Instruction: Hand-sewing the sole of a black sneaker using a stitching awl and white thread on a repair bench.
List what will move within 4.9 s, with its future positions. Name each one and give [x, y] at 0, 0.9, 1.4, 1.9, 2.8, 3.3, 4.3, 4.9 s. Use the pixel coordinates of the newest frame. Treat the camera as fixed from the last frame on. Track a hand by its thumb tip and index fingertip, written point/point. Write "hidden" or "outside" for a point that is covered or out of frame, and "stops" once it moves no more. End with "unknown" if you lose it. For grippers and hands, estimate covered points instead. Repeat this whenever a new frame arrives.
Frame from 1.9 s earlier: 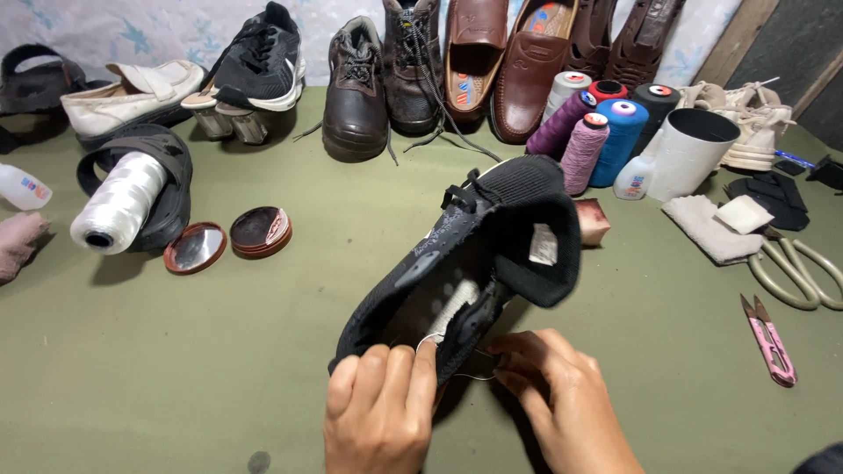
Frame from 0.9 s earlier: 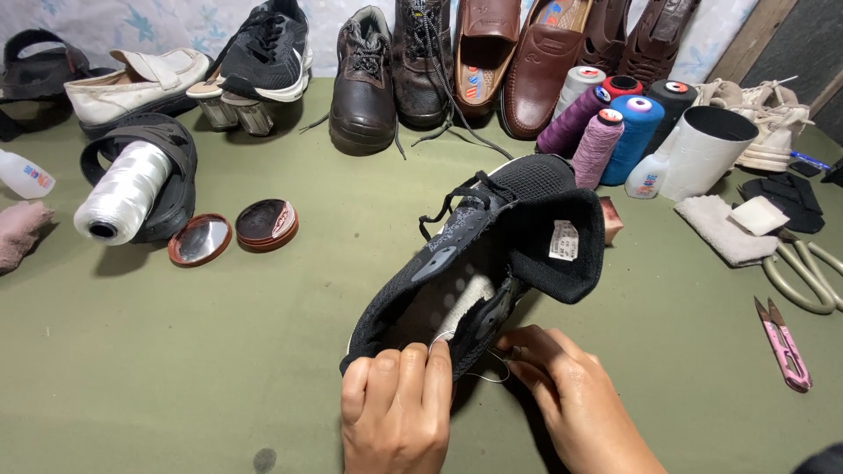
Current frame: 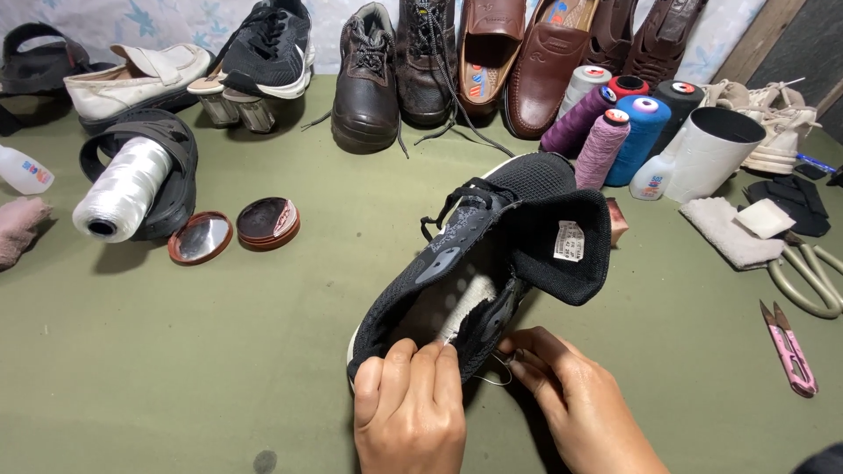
black sneaker with white sole: [474, 266] [497, 253] [508, 248] [511, 254] [509, 254] [488, 282] [500, 286] [493, 278]
wooden-handled stitching awl: [522, 357] [511, 332] [499, 333] [514, 347] [562, 363] [526, 367] [498, 362] hidden
white stitching thread: [450, 340] [476, 372] [478, 369] [485, 370] [505, 362] [480, 371] stops
left hand: [439, 335]/[448, 359] [467, 309]/[449, 293] [459, 307]/[443, 300] [452, 314]/[447, 303] [457, 306]/[444, 308] [453, 322]/[423, 315] [472, 346]/[445, 331] [464, 353]/[462, 361]
right hand: [514, 364]/[503, 351] [501, 335]/[487, 309] [503, 350]/[497, 317] [518, 349]/[495, 331] [560, 362]/[538, 325] [529, 383]/[508, 342] [493, 371]/[491, 336] [508, 377]/[500, 349]

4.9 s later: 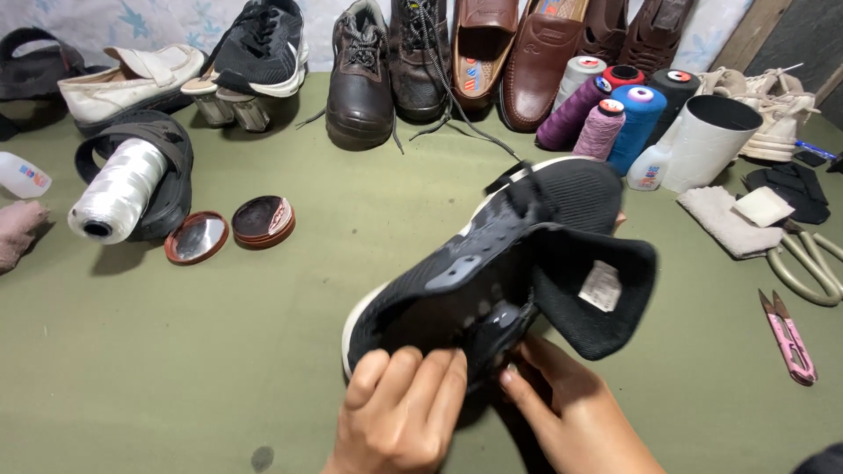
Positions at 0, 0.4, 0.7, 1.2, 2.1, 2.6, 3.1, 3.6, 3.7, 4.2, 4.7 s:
black sneaker with white sole: [487, 276] [481, 253] [493, 256] [507, 259] [491, 254] [505, 250] [507, 247] [491, 244] [480, 264] [460, 284] [454, 282]
wooden-handled stitching awl: hidden hidden hidden hidden hidden [493, 334] [506, 340] [552, 352] [573, 346] [560, 339] [499, 322]
white stitching thread: [477, 370] [477, 370] [477, 370] [477, 370] [477, 370] [476, 359] [483, 359] [503, 348] [508, 337] [508, 337] [453, 318]
left hand: [459, 353]/[457, 360] [443, 322]/[442, 339] [424, 334]/[432, 367] [401, 344]/[422, 377] [447, 284]/[449, 294] [433, 297]/[432, 289] [440, 295]/[435, 288] [456, 294]/[438, 280] [469, 296]/[419, 286] [433, 310]/[429, 306] [437, 317]/[427, 313]
right hand: [507, 375]/[499, 347] [494, 335]/[486, 311] [495, 342]/[487, 322] [498, 335]/[493, 313] [491, 339]/[483, 310] [498, 342]/[485, 302] [506, 341]/[477, 316] [531, 347]/[523, 319] [551, 349]/[542, 314] [546, 341]/[524, 313] [452, 315]/[465, 319]

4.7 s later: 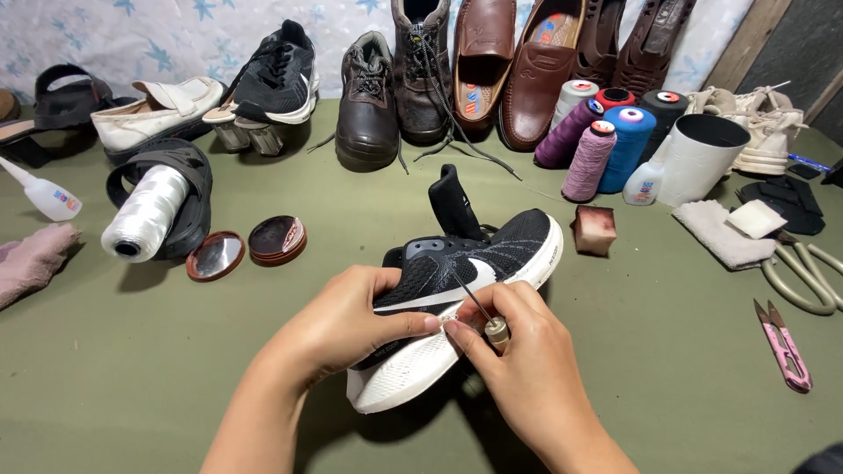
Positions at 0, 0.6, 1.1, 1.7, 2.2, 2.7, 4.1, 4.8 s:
wooden-handled stitching awl: [498, 330] [499, 327] [507, 322] [550, 367] [522, 374] [518, 369] stops
white stitching thread: [449, 323] [442, 323] [452, 330] [481, 343] [477, 344] stops
right hand: [453, 324]/[465, 328] [453, 321]/[459, 327] [464, 319]/[473, 335] [527, 359]/[531, 370] [503, 365]/[506, 379] [497, 360]/[499, 373] [502, 352]/[497, 341] [508, 372]/[493, 351]

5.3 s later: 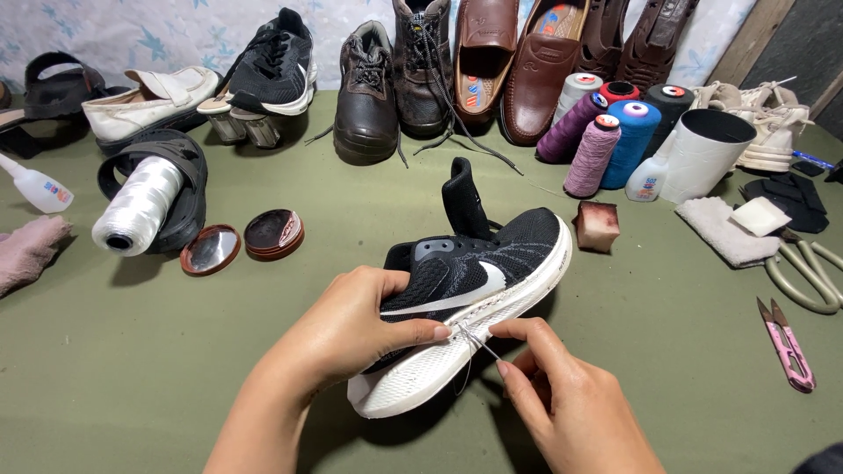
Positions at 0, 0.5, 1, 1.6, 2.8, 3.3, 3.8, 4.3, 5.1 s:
wooden-handled stitching awl: [524, 375] [525, 371] [533, 374] [533, 375] [517, 365] [516, 361] stops
white stitching thread: [472, 346] [470, 345] [479, 345] [480, 346] [488, 356] [479, 352] [469, 350] [474, 351] [464, 349]
right hand: [506, 374]/[495, 337] [506, 366]/[501, 341] [519, 373]/[515, 352] [521, 378]/[516, 361] [525, 378]/[506, 353] [512, 372]/[500, 354] [510, 372]/[494, 352] stops

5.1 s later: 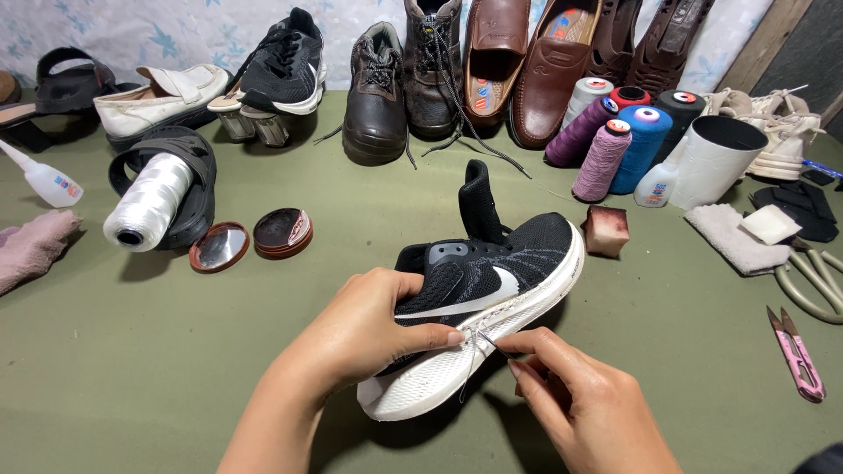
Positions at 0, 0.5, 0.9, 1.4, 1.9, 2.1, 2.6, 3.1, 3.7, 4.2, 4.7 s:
black sneaker with white sole: [473, 304] [474, 304] [469, 301] [495, 309] stops
wooden-handled stitching awl: [527, 365] [529, 360] [657, 333] [737, 378] stops
white stitching thread: [474, 352] [479, 347] [518, 334] [525, 308] [529, 320] [529, 322] [532, 341] [522, 356] [505, 370] [493, 368] [487, 364]
left hand: [459, 341]/[434, 337] [458, 341]/[429, 337] [456, 331]/[435, 332] [497, 317]/[498, 322] [472, 344]/[484, 312] [479, 339]/[492, 323] [490, 357]/[496, 339] [481, 343]/[486, 335] [478, 356]/[493, 345] [468, 369]/[477, 364] [470, 361]/[487, 348]
right hand: [515, 373]/[500, 357] [515, 370]/[503, 351] [639, 326]/[628, 305] [620, 324]/[615, 310] [544, 349]/[540, 356] [544, 350]/[547, 371] [547, 366]/[545, 364] [532, 384]/[553, 399] [492, 418]/[515, 433] [473, 410]/[498, 434] [469, 392]/[489, 425]

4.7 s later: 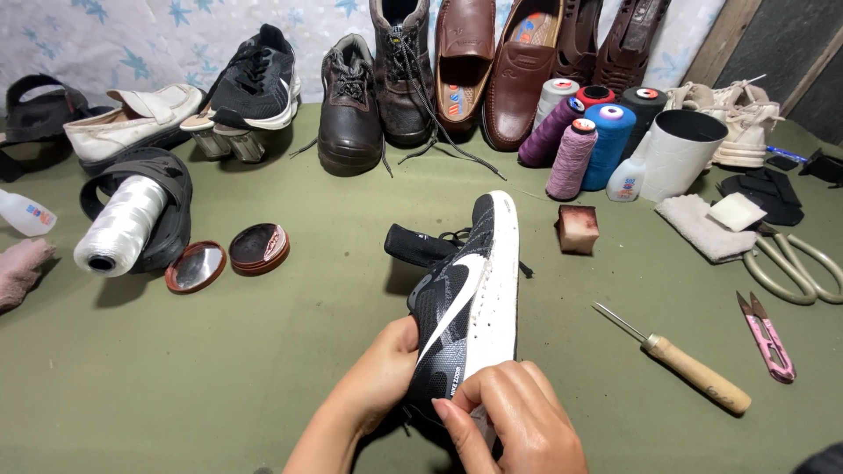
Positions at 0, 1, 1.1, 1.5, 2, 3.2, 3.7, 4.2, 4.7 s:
black sneaker with white sole: [469, 309] [465, 313] [466, 314] [464, 312] [464, 317] [487, 312] stops
wooden-handled stitching awl: [680, 361] [680, 361] [680, 361] [680, 361] [680, 361] [675, 376] [578, 408] [560, 412] [553, 410]
white stitching thread: [461, 365] [467, 367] [467, 368] [463, 371] [467, 370] [522, 385] stops
left hand: [451, 363]/[467, 349] [465, 359]/[463, 356] [465, 360]/[462, 356] [465, 360]/[472, 346] [454, 353]/[462, 345] [443, 361]/[389, 335] [441, 360]/[387, 325] stops
right hand: [444, 394]/[465, 425] [441, 405]/[462, 435] [445, 404]/[464, 436] [447, 396]/[460, 425] [461, 389]/[470, 416] [661, 377]/[663, 356] [562, 412]/[550, 376] [545, 413]/[533, 381] [545, 407]/[528, 390]

